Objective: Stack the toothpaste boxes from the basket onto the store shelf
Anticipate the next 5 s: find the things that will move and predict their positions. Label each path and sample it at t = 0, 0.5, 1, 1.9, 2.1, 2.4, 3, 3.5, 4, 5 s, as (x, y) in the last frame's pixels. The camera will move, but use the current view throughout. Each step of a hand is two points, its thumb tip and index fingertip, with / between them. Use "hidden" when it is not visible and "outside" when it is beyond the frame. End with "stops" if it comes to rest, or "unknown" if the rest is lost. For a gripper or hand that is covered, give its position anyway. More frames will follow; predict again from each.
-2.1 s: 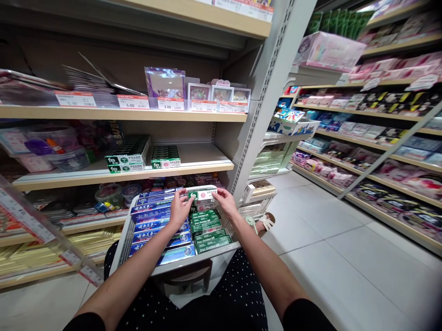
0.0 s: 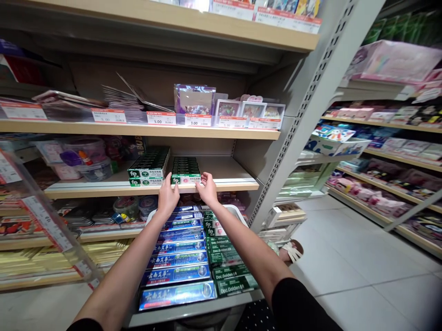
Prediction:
green and white toothpaste box: hidden hidden (221, 221) (222, 221) (223, 220) (225, 216) (225, 211) (188, 184) (187, 184) (187, 180)
left hand: (177, 184)/(172, 172) (195, 207)/(198, 196) (217, 233)/(220, 228) (212, 233)/(216, 219) (216, 230)/(220, 216) (216, 220)/(212, 207) (212, 213)/(209, 208) (178, 186)/(172, 182) (175, 184)/(172, 181) (177, 182)/(174, 174)
right hand: (196, 183)/(202, 173) (207, 203)/(208, 192) (229, 227)/(226, 217) (231, 223)/(230, 215) (235, 217)/(236, 211) (241, 213)/(243, 210) (233, 213)/(238, 207) (197, 186)/(204, 180) (196, 184)/(200, 179) (195, 181)/(201, 172)

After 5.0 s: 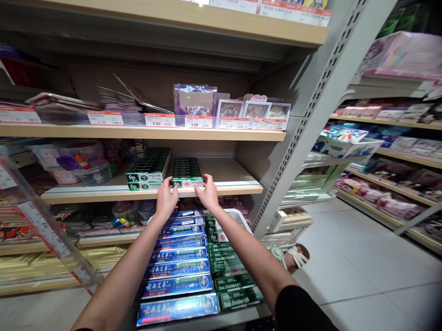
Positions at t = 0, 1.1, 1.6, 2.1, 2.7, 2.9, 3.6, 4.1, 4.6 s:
green and white toothpaste box: hidden (225, 242) (225, 242) (225, 234) (220, 223) (206, 208) (186, 186) stops
left hand: (177, 186)/(174, 177) (215, 259)/(223, 251) (216, 248)/(217, 250) (214, 248)/(217, 245) (203, 222)/(201, 211) (191, 209)/(189, 203) (174, 189)/(173, 183) (176, 185)/(174, 180) (175, 184)/(173, 180)
right hand: (196, 185)/(202, 175) (239, 249)/(232, 246) (236, 247)/(233, 247) (239, 244)/(233, 242) (228, 219)/(231, 210) (215, 206)/(222, 201) (197, 188)/(202, 184) (198, 184)/(201, 180) (197, 183)/(201, 179)

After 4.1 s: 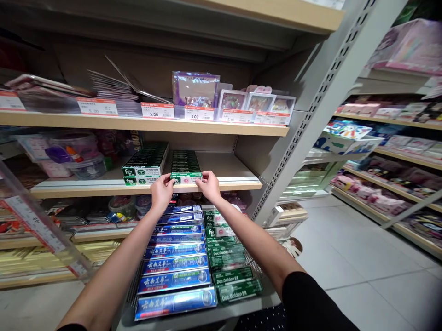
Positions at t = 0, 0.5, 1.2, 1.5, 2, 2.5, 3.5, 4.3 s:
green and white toothpaste box: hidden hidden hidden hidden (226, 255) (218, 254) (191, 261) (185, 189)
left hand: (174, 179)/(172, 174) (174, 179)/(171, 175) (178, 195)/(178, 185) (202, 220)/(206, 213) (218, 272)/(224, 251) (202, 255)/(201, 244) (172, 266)/(166, 268) (171, 191)/(166, 184)
right hand: (197, 179)/(200, 175) (197, 178)/(200, 174) (208, 195)/(213, 186) (221, 215)/(224, 207) (233, 271)/(227, 251) (227, 252)/(223, 244) (211, 261)/(214, 252) (199, 191)/(202, 184)

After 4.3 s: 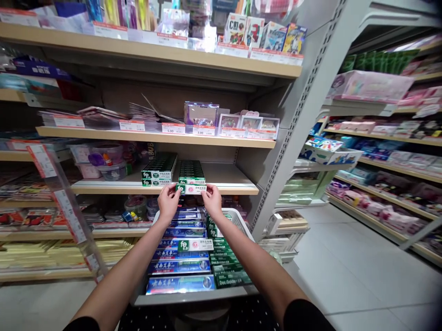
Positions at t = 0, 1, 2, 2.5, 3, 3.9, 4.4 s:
green and white toothpaste box: (195, 245) (195, 245) (195, 245) (195, 243) (194, 248) (193, 212) (190, 185)
left hand: (180, 189)/(177, 184) (182, 182)/(180, 179) (176, 207)/(177, 204) (181, 243)/(179, 241) (182, 246)/(179, 243) (179, 211)/(175, 207) (180, 184)/(178, 181)
right hand: (202, 190)/(205, 185) (202, 184)/(202, 179) (210, 204)/(211, 197) (207, 244)/(211, 243) (208, 249)/(213, 243) (206, 212)/(210, 208) (202, 185)/(204, 182)

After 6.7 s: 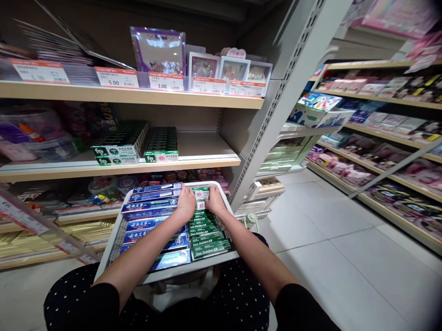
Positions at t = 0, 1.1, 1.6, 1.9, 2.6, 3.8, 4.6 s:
green and white toothpaste box: (200, 193) (189, 183) (167, 157) (160, 151) (162, 145) stops
left hand: (198, 199)/(200, 190) (179, 182)/(175, 177) (153, 156)/(149, 149) (145, 150)/(146, 145) (146, 146)/(147, 142) (178, 187)/(184, 182) (194, 211)/(197, 204)
right hand: (208, 198)/(208, 189) (201, 186)/(204, 181) (177, 157)/(186, 151) (171, 149)/(176, 144) (174, 145)/(177, 141) (198, 179)/(199, 177) (211, 205)/(206, 204)

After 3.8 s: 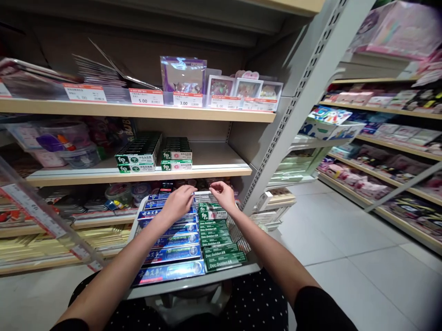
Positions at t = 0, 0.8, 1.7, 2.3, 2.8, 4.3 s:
green and white toothpaste box: (213, 215) (211, 213) (216, 202) (211, 181) (177, 160) (177, 156)
left hand: (193, 195)/(199, 190) (205, 220)/(208, 213) (204, 211)/(207, 203) (197, 183)/(194, 179) (164, 161)/(163, 156) (165, 158)/(165, 146)
right hand: (211, 188)/(211, 186) (222, 214)/(218, 213) (221, 205)/(221, 192) (218, 182)/(225, 178) (188, 161)/(192, 157) (193, 159)/(199, 149)

